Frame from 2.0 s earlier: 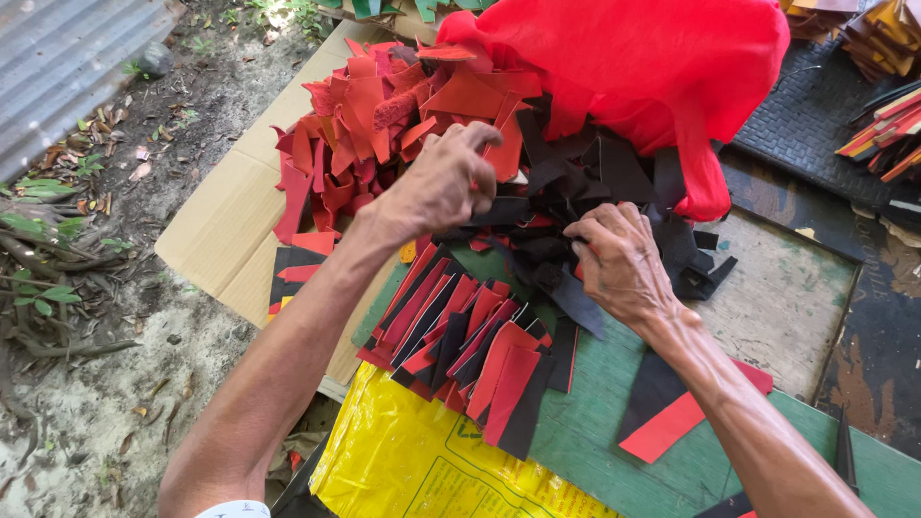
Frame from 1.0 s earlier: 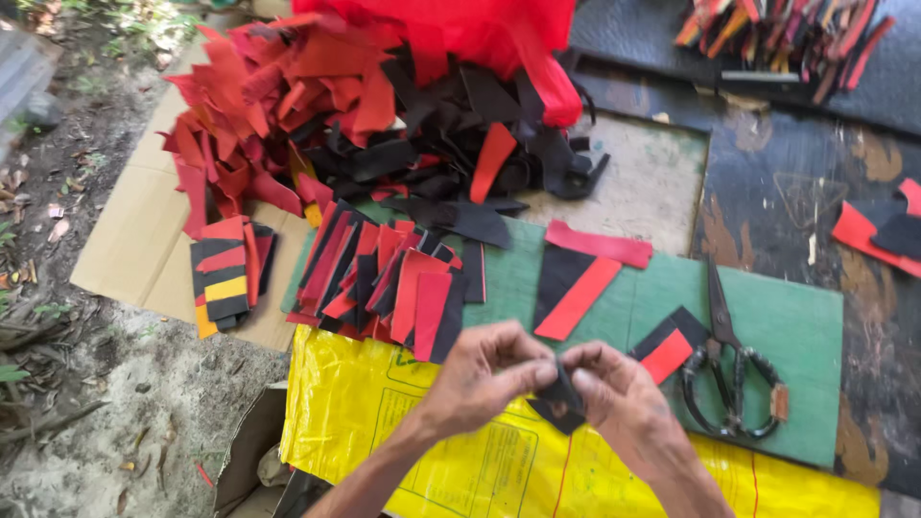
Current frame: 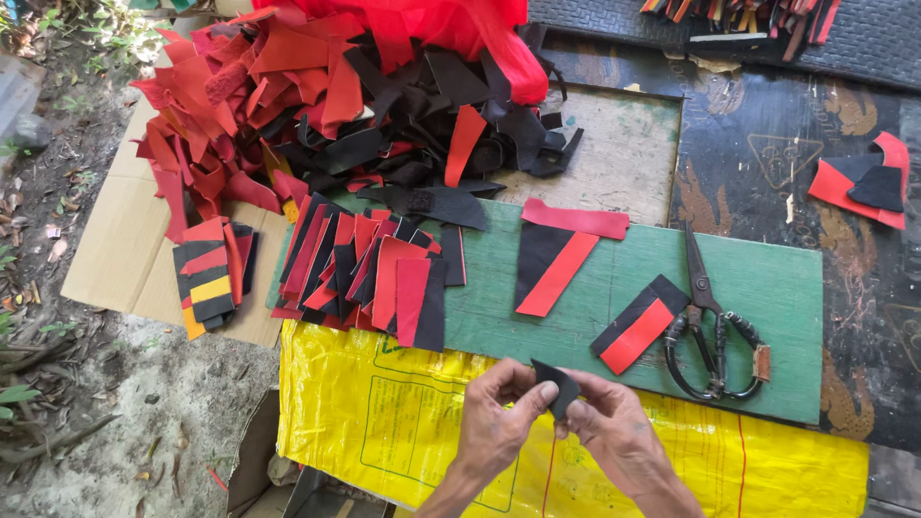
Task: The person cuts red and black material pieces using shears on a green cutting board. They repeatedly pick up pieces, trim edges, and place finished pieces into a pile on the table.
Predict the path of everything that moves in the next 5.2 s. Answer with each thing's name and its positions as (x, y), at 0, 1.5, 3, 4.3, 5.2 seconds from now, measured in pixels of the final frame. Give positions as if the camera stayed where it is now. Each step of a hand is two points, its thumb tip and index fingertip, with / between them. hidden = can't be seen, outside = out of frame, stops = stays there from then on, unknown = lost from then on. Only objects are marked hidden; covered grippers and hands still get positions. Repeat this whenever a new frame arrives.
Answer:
small black scrap: (555, 387) (523, 324) (520, 323) (501, 336) (516, 322)
left hand: (551, 388)/(541, 393) (506, 327)/(502, 343) (506, 321)/(490, 308) (494, 307)/(495, 297) (508, 316)/(500, 301)
right hand: (574, 407)/(553, 377) (555, 368)/(553, 345) (546, 357)/(541, 335) (537, 357)/(522, 332) (544, 354)/(525, 328)

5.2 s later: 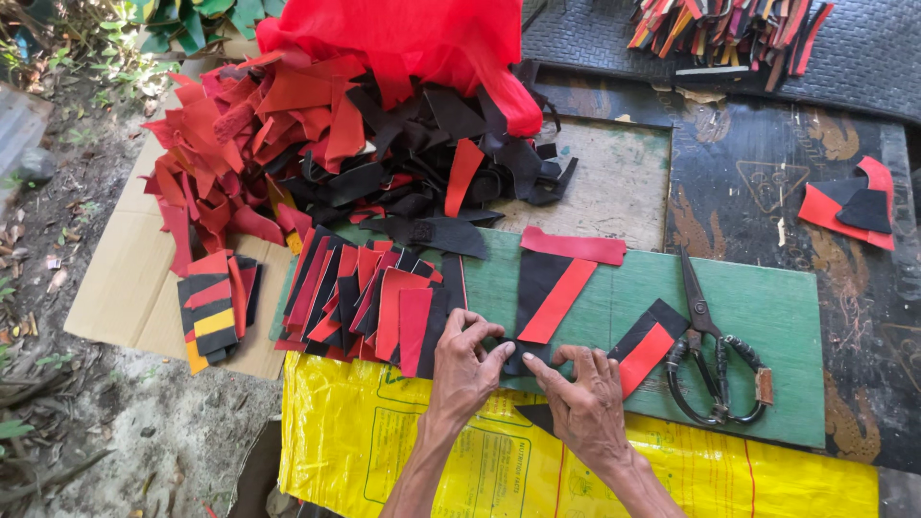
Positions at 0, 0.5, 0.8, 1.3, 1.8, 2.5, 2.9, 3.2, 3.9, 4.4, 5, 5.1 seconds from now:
large metal shears: (709, 345) (709, 345) (709, 345) (703, 338) (768, 431) (636, 438) (637, 442) (636, 444) (638, 444) (638, 443) (678, 430) (703, 413)
black trapezoid piece with orange-red stripe: (551, 295) (551, 295) (551, 295) (567, 290) (545, 292) (577, 330) (579, 336) (579, 338) (583, 340) (582, 341) (564, 315) (559, 278)
left hand: (510, 345)/(501, 331) (500, 322)/(498, 309) (537, 302)/(514, 275) (550, 310)/(528, 283) (571, 320)/(543, 285) (610, 353)/(602, 337) (613, 363)/(609, 344) (613, 364)/(607, 345) (614, 365)/(610, 345) (615, 365)/(611, 349) (589, 348)/(584, 331) (552, 313)/(546, 300)
right hand: (545, 382)/(526, 357) (577, 388)/(568, 366) (716, 389)/(722, 366) (707, 393)/(731, 351) (719, 486)/(722, 446) (608, 469)/(609, 454) (608, 471)/(620, 443) (602, 465)/(605, 462) (612, 469)/(606, 470) (610, 461)/(609, 479) (636, 442)/(645, 455) (670, 432)/(702, 431)

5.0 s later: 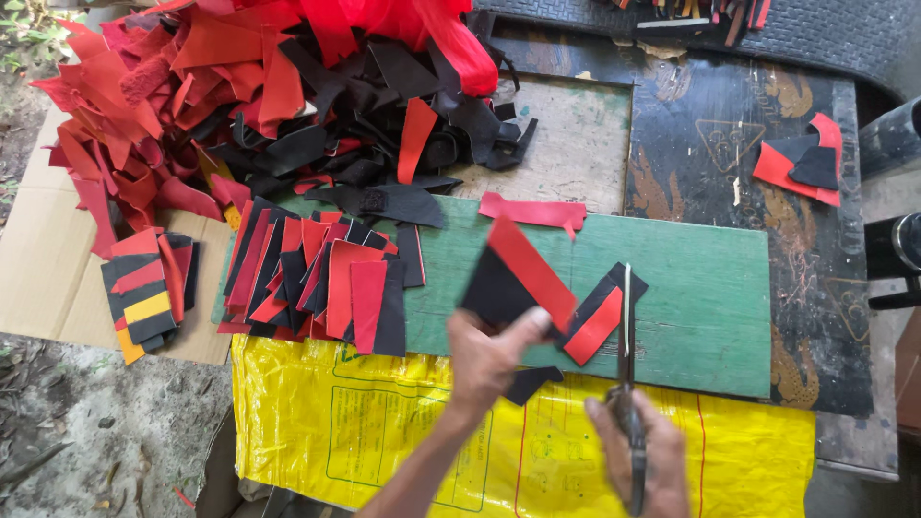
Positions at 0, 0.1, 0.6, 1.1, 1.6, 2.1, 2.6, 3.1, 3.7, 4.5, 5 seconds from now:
large metal shears: (627, 391) (652, 373) (676, 328) (644, 314) stops
black trapezoid piece with orange-red stripe: (515, 281) (510, 242) (502, 271) (511, 266) (503, 259) (495, 263) (495, 264) (503, 262) stops
long pinkish-red strip: (532, 211) (532, 211) (532, 211) (532, 211) (532, 211) (497, 204) (506, 207) (505, 213) (508, 216) (524, 216) (524, 216)
left hand: (541, 313)/(537, 295) (504, 279)/(498, 265) (479, 278)/(470, 260) (486, 273)/(475, 266) (478, 266)/(474, 268) (476, 268)/(472, 270) (479, 268)/(472, 267) (481, 267)/(474, 268) (470, 276)/(453, 267) (461, 312)/(455, 310) (469, 316)/(456, 306)
right hand: (592, 402)/(602, 414) (624, 390)/(656, 388) (671, 372)/(710, 335) (570, 243)/(559, 228) (575, 260)/(573, 249) (536, 249)/(494, 218) (532, 255)/(491, 222) (553, 218)/(507, 210) (554, 239)/(525, 221) (499, 350)/(499, 329) (501, 346)/(501, 327)

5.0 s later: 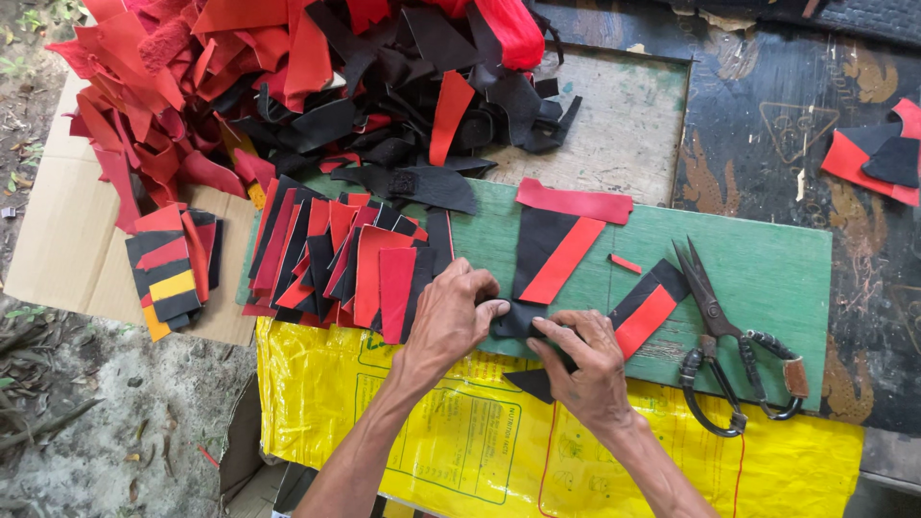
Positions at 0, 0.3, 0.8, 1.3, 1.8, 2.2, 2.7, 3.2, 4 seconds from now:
left hand: (506, 308)/(492, 296) (502, 307)/(487, 298) (501, 302)/(485, 297) (504, 301)/(488, 296) (497, 298)/(486, 294) (484, 294)/(481, 284) (521, 405)/(521, 374) (507, 401)/(518, 359) (506, 321)/(505, 304)
right hand: (539, 342)/(540, 323) (586, 319)/(564, 299) (571, 305)/(537, 296) (564, 304)/(538, 296) (538, 319)/(528, 300) (542, 322)/(522, 309) (546, 315)/(523, 308) (549, 319)/(524, 298) (622, 293)/(615, 279)

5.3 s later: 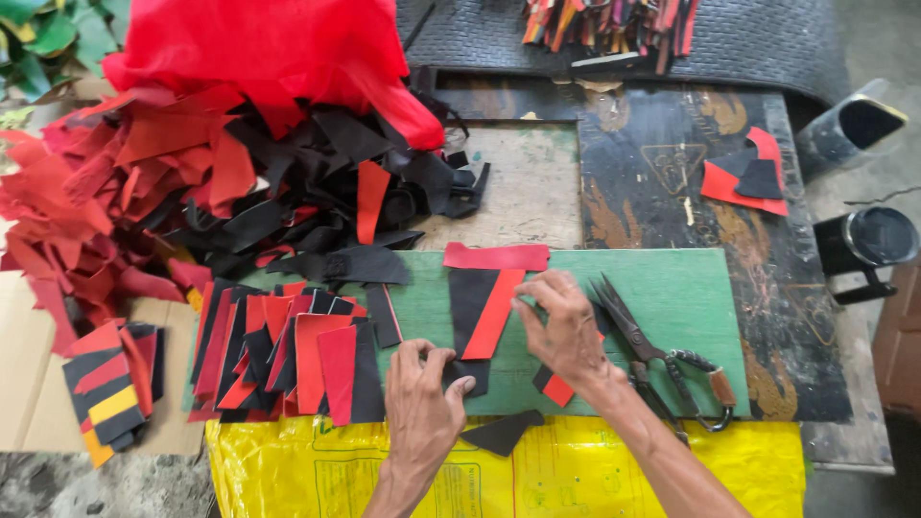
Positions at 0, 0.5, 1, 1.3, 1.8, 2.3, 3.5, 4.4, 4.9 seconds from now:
black trapezoid piece with orange-red stripe: (485, 309) (482, 311) (482, 328) (497, 340) (742, 171) (743, 165) (713, 178) stops
small black scrap: (468, 376) (461, 382) (455, 378) (458, 377) (452, 375) (454, 370) (514, 308) (606, 289) (598, 298)
long pinkish-red strip: (495, 256) (495, 256) (495, 256) (495, 256) (495, 256) (495, 256) (778, 184) (759, 193) (759, 193)
left hand: (467, 383)/(449, 354) (464, 385)/(446, 373) (458, 378)/(443, 367) (457, 378)/(445, 366) (455, 373)/(441, 362) (453, 372)/(439, 366) (498, 322)/(501, 314) (596, 292)/(586, 261) (587, 307)/(581, 299)
right hand: (515, 304)/(518, 290) (504, 305)/(507, 273) (504, 332)/(516, 291) (521, 336)/(533, 305) (785, 181)/(793, 170) (745, 200)/(749, 188) (791, 175)/(803, 165) (626, 283)/(628, 271) (603, 308)/(607, 300)

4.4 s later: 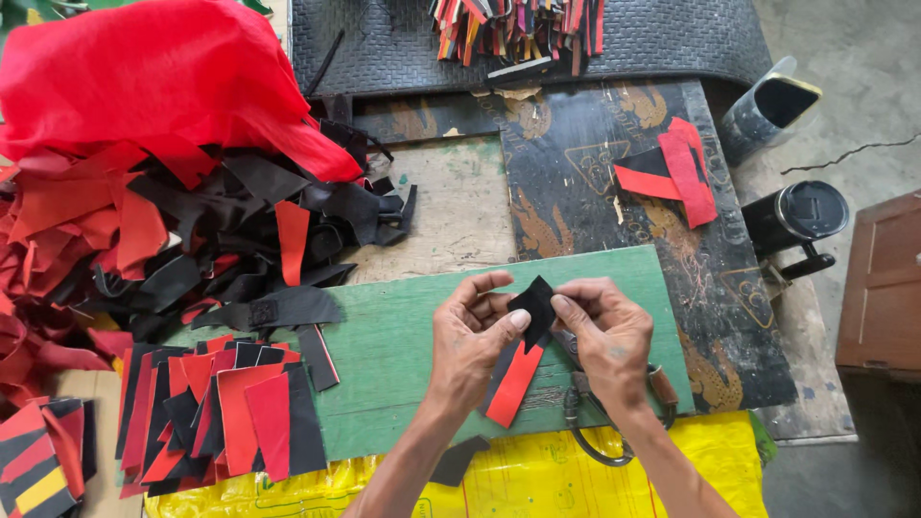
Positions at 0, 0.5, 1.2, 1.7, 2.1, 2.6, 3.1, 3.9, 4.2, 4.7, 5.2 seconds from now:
small black scrap: (534, 309) (526, 320) (689, 168) (673, 167) (654, 179) stops
crimson and black rectangular piece: (283, 423) (283, 423) (283, 423) (283, 423) (283, 423) (283, 423) (272, 433) (419, 364) (419, 364) (422, 358) (414, 323)
left hand: (524, 314)/(513, 282) (520, 328)/(513, 321) (516, 335)/(502, 291) (429, 376)/(415, 344) (379, 428)/(373, 410) (98, 420)/(84, 409) (252, 427)/(229, 393) (389, 400)/(367, 348) (396, 403)/(359, 345) (408, 408)/(367, 348) (378, 394)/(330, 346)
right hand: (555, 299)/(556, 287) (534, 329)/(537, 321) (690, 172)/(706, 162) (679, 172)/(704, 157) (600, 321)/(606, 319) (502, 376)/(504, 368) (482, 391)/(484, 379) (479, 393)/(480, 377) (450, 391)/(443, 354) (434, 362)/(435, 306) (458, 339)/(462, 315)

